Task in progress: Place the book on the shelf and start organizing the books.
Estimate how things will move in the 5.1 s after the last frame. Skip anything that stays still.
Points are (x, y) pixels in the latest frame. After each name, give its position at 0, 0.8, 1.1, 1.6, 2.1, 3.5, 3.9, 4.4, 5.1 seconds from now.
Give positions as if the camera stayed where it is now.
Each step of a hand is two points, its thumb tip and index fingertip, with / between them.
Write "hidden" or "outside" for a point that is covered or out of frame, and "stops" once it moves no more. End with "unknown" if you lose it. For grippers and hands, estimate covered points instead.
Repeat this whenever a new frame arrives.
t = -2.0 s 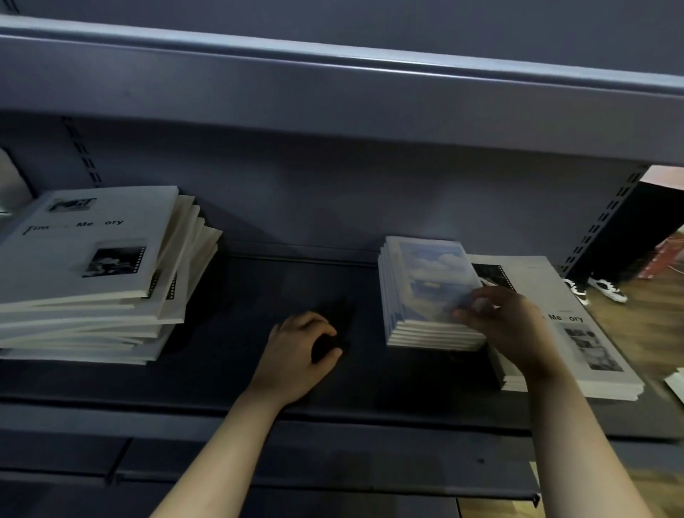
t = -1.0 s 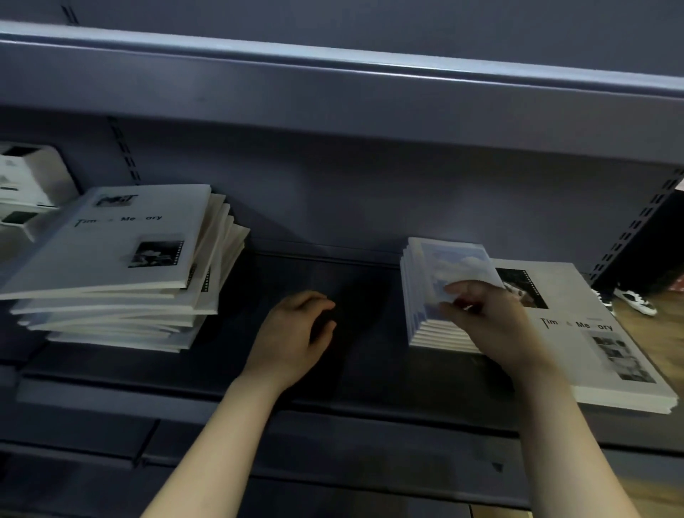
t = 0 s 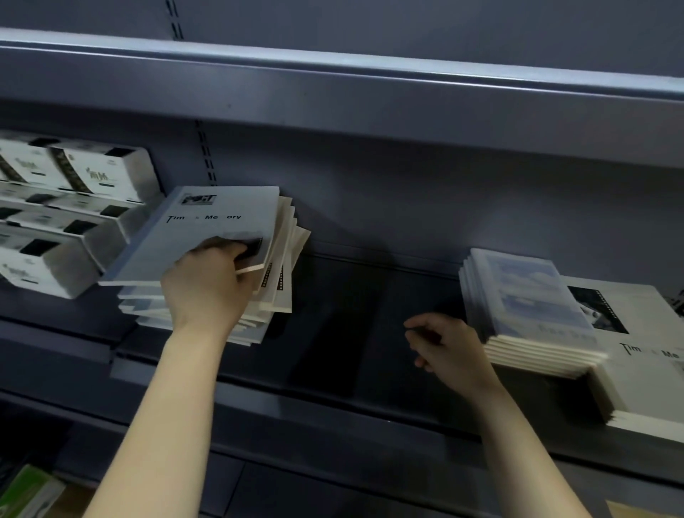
Time & Memory notebook with blue spine: (203, 233) (313, 281) (341, 286) (452, 282) (594, 326) (643, 352) (636, 349) (632, 349) (659, 348)
left hand: (249, 262)/(242, 244) (357, 329)/(364, 316) (381, 342)/(393, 327) (431, 356)/(416, 292) (462, 379)/(427, 325) (477, 374)/(440, 329) (478, 374)/(440, 328) (479, 374)/(440, 330) (409, 333)/(396, 294)
right hand: (409, 335)/(402, 328) (385, 273)/(361, 272) (394, 302)/(397, 279) (501, 300)/(508, 272) (659, 352)/(669, 325) outside outside outside (590, 330)/(576, 321)

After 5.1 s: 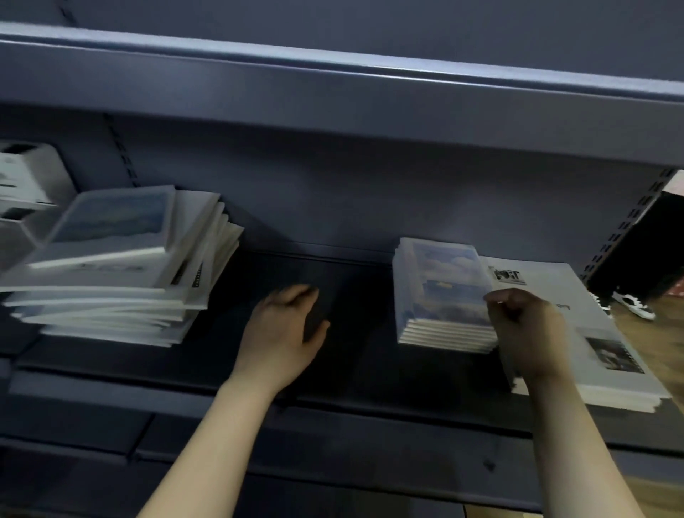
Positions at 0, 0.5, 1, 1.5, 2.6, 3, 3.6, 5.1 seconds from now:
small notebook with sky lantern cover: (110, 223) (131, 219) (157, 222) (164, 223) (340, 248) (436, 270) (468, 284) (448, 272)
left hand: (327, 321)/(316, 284) (154, 245)/(146, 227) (114, 238)/(79, 227) (118, 242)/(87, 234) (304, 297)/(275, 265) (350, 328)/(344, 299) (338, 335)/(335, 318) (340, 334)/(338, 317)
right hand: (496, 306)/(486, 299) (397, 307)/(387, 305) (346, 319)/(337, 312) (337, 323)/(330, 315) (343, 292)/(356, 269) (464, 299)/(467, 281) (493, 308)/(512, 323) (469, 325)/(482, 293)

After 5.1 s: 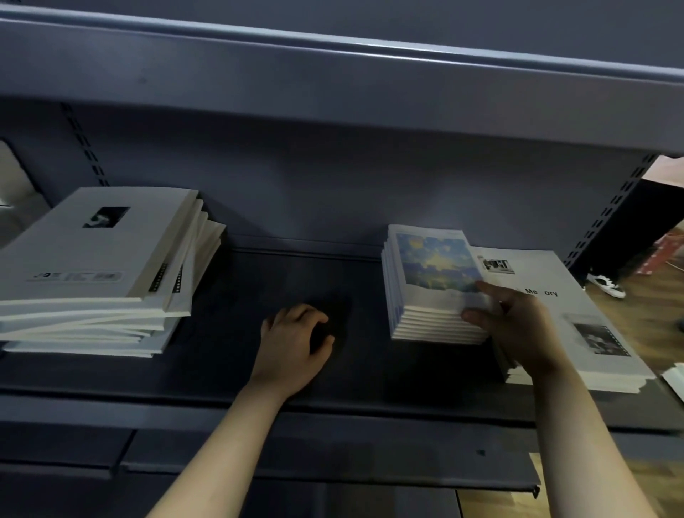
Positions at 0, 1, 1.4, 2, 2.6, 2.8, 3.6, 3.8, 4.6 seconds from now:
Time & Memory notebook with beige spine: (94, 238) (71, 239) (63, 237) (121, 184) (293, 229) (336, 227) (505, 286) (530, 287) (570, 308)
left hand: (332, 333)/(329, 316) (165, 288)/(133, 250) (152, 271)/(121, 270) (69, 203)/(60, 234) (209, 236)/(209, 225) (269, 263)/(247, 252) (344, 326)/(353, 303) (353, 329)/(355, 306) (355, 329)/(349, 309)
right hand: (462, 317)/(473, 285) (315, 317)/(306, 309) (311, 325)/(302, 316) (313, 330)/(302, 322) (318, 290)/(325, 275) (361, 287)/(367, 268) (555, 316)/(554, 315) (579, 315)/(581, 318) (628, 331)/(633, 325)

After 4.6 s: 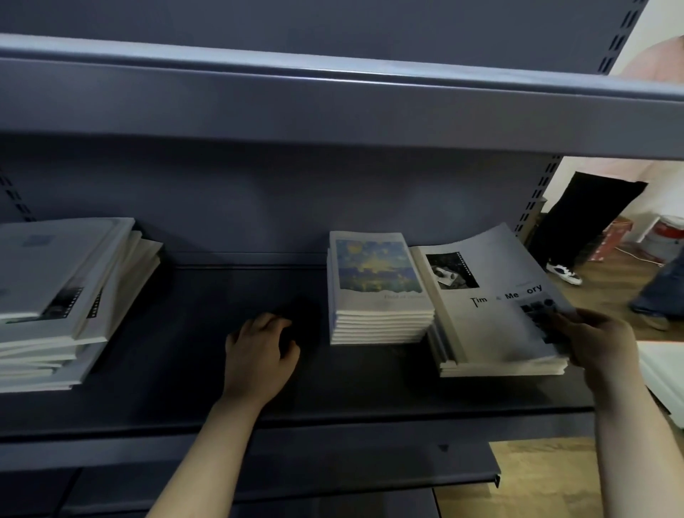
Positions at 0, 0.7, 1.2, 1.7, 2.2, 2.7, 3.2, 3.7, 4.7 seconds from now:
Time & Memory notebook with beige spine: (494, 299) (473, 297) stops
small blue Want to do notebook: (37, 265) (37, 265) (37, 265) (30, 263) (46, 236) (190, 230) (270, 243) (355, 262) (343, 268)
left hand: (293, 338)/(289, 319) (292, 338)/(290, 318) (210, 310)/(216, 282) (83, 300)/(29, 274) outside (74, 251)/(98, 237) (217, 303)/(228, 300) (244, 342)/(249, 327) (243, 347)/(249, 330)
right hand: (549, 316)/(554, 310) (537, 323)/(547, 308) (426, 304)/(417, 287) (354, 301)/(348, 294) (302, 315)/(289, 304) (220, 296)/(228, 280) (319, 275)/(319, 266) (408, 276)/(406, 276) (410, 278)/(420, 300)

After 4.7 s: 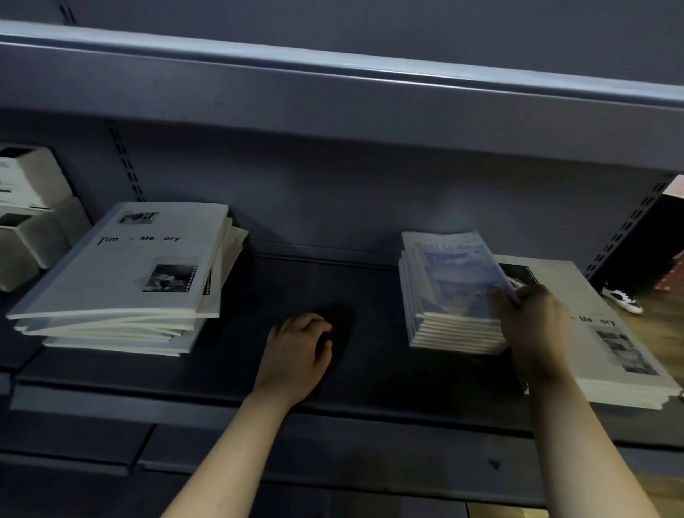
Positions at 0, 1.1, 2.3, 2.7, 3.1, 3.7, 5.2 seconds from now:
Time & Memory notebook with blue spine: (130, 257) (130, 257) (180, 274) (300, 297) (349, 289) (491, 286) (570, 322)
left hand: (328, 339)/(331, 323) (246, 301)/(241, 280) (240, 269)/(244, 268) (343, 294)/(339, 297) (405, 372)/(391, 338) (368, 319)/(372, 307) (391, 336)/(391, 320)
right hand: (499, 290)/(508, 313) (445, 314)/(447, 320) (329, 307)/(310, 324) (379, 253)/(322, 267) (376, 301)/(367, 276) (533, 296)/(527, 273) (613, 324)/(633, 306)

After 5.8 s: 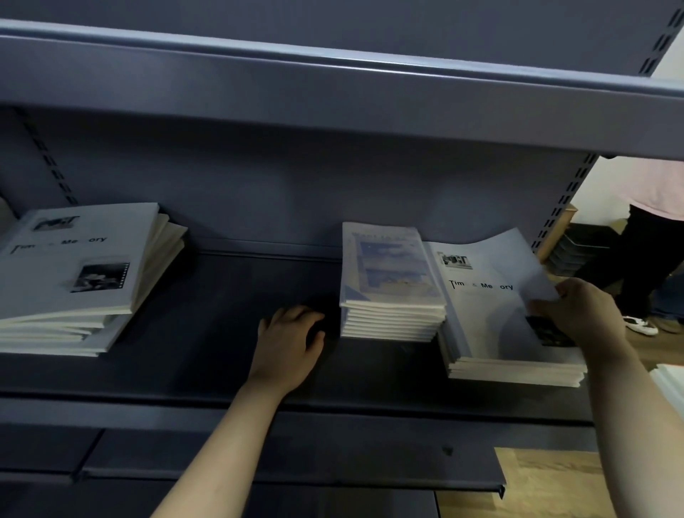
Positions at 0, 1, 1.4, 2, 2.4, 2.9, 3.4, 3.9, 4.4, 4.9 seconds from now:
Time & Memory notebook with blue spine: (62, 260) (62, 260) (67, 262) (99, 262) (130, 258) (248, 238) (329, 232) (400, 255) (507, 279) (505, 293)
left hand: (322, 329)/(324, 311) (218, 301)/(217, 272) (78, 290)/(71, 276) (43, 286)/outside (16, 256)/(10, 244) (146, 259)/(137, 239) (248, 267)/(234, 247) (283, 288)/(290, 282) (292, 323)/(289, 304) (292, 326)/(289, 307)
right hand: (528, 307)/(550, 304) (405, 281)/(399, 283) (316, 302)/(306, 304) (270, 319)/(257, 320) (280, 323)/(270, 323) (305, 307)/(301, 309) (356, 265)/(360, 262) (441, 275)/(444, 270) (557, 299)/(560, 289) (549, 313)/(560, 302)

